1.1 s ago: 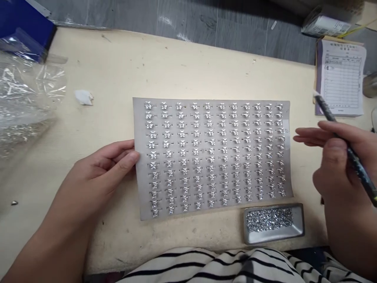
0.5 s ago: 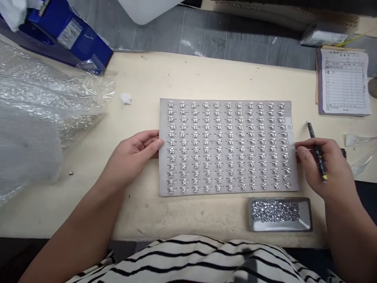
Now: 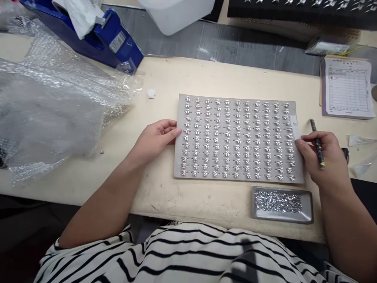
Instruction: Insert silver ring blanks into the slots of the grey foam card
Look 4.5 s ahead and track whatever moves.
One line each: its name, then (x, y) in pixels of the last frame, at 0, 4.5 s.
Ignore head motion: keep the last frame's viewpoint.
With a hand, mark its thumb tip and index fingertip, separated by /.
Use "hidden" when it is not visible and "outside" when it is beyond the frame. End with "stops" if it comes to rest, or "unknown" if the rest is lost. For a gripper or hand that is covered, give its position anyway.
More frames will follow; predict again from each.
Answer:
grey foam card filled with silver rings: (239, 139) outside
left hand: (184, 129)/(184, 126) (99, 121)/(7, 60)

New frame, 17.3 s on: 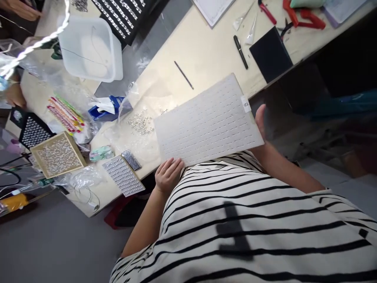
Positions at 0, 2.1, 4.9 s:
empty grey slotted foam card: (207, 124) (212, 107) (217, 77)
left hand: (181, 170)/(180, 164) (190, 123)/(190, 122) (199, 125)/(197, 118)

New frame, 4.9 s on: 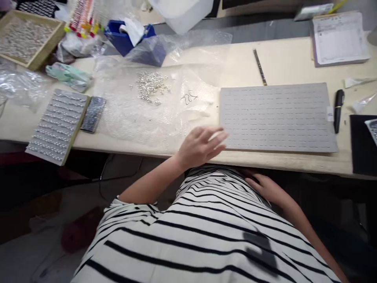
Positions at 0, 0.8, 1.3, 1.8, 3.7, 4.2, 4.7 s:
bunch of silver ring blanks: (151, 86) (151, 86) (153, 95) (155, 97) (156, 98) (138, 83) (142, 59)
left hand: (224, 146)/(228, 134) (139, 80)/(145, 90) (139, 68)/(148, 81) (145, 73)/(149, 82) (149, 79)/(146, 91) (143, 66)/(144, 74) unknown
right hand: (245, 178)/(241, 172) (212, 134)/(205, 130) (153, 77)/(154, 74) (138, 71)/(147, 80) (152, 103)/(155, 91) (136, 88)/(137, 79) (137, 63)/(141, 58)

